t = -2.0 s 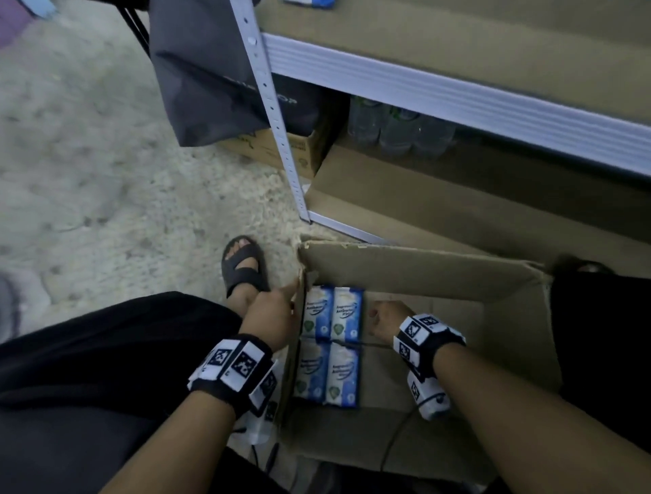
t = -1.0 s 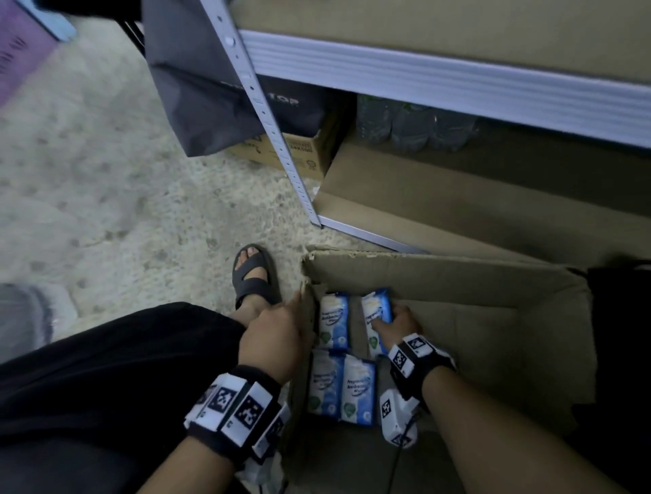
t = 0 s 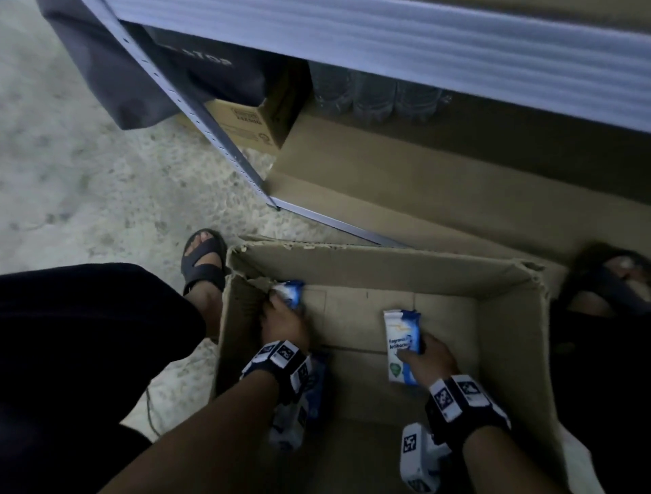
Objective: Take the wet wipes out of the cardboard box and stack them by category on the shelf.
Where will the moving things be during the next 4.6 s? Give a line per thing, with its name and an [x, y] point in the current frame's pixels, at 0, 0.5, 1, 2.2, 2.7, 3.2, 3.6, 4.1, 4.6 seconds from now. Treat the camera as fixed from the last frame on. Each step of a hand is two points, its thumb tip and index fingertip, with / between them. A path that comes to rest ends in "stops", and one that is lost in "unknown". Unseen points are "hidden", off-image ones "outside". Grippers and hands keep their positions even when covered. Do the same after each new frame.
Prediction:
small blue and white wet wipe packs: [403, 346] [402, 347] [396, 338] outside outside outside outside outside outside
small blue and white wet wipe packs: [288, 295] [304, 302] [339, 308] outside outside outside outside outside outside
left hand: [294, 308]/[273, 296] [308, 318]/[279, 292] [341, 334]/[325, 306] unknown
right hand: [398, 353]/[402, 343] [393, 356]/[398, 348] [388, 348]/[394, 338] outside outside outside outside outside outside

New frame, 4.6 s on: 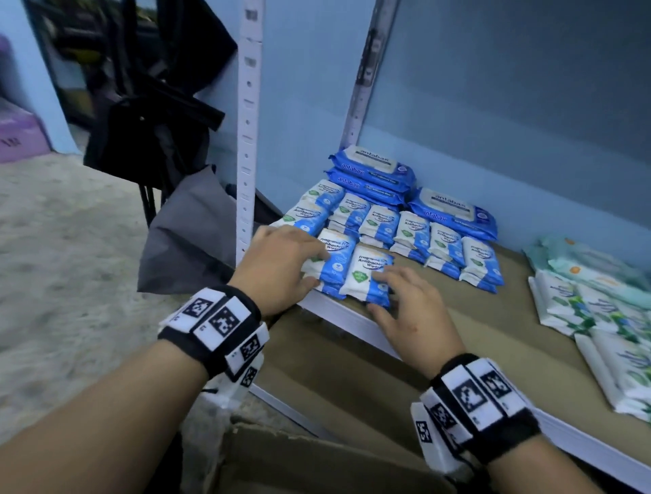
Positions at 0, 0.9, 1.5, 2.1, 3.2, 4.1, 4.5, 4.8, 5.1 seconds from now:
small blue and white wet wipe packs: [368, 274] [368, 252] stops
small blue and white wet wipe packs: [332, 261] [342, 241] [335, 236] stops
small blue and white wet wipe packs: outside outside outside outside outside outside outside outside [488, 421]
small blue and white wet wipe packs: hidden hidden hidden outside outside outside outside outside [450, 404]
left hand: [320, 277]/[328, 254] [313, 252]/[333, 234] [312, 271]/[342, 248] [232, 469]/[246, 423] outside/[224, 468] outside outside outside/[322, 469] [449, 391]/[410, 349]
right hand: [369, 302]/[371, 271] [366, 276]/[372, 261] [376, 308]/[376, 274] [309, 491]/[310, 485] outside outside outside outside/[372, 488] [482, 409]/[499, 378]

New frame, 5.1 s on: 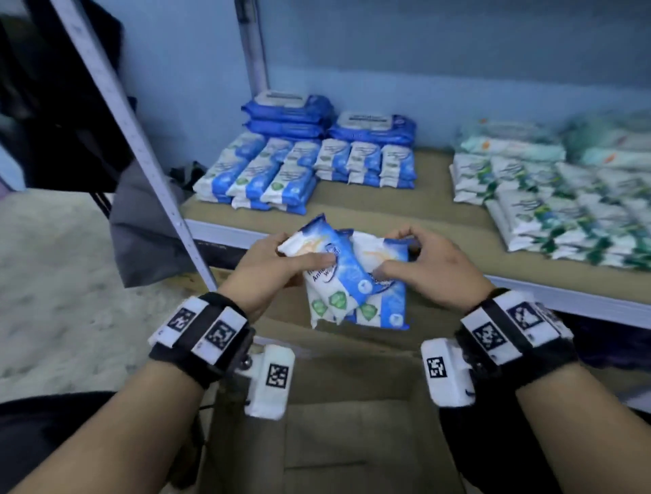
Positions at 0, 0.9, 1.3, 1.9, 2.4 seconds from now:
small blue and white wet wipe packs: [380, 282] [431, 216] [401, 208] [359, 191] [351, 185]
small blue and white wet wipe packs: [330, 272] [376, 211] [359, 203] [322, 194] [331, 181]
left hand: [336, 265]/[319, 249] [391, 216]/[363, 200] [353, 231]/[368, 213] [321, 228]/[325, 204] [334, 208]/[335, 183]
right hand: [373, 274]/[385, 248] [429, 213]/[455, 209] [402, 208]/[422, 206] [369, 193]/[383, 189] [360, 182]/[376, 180]

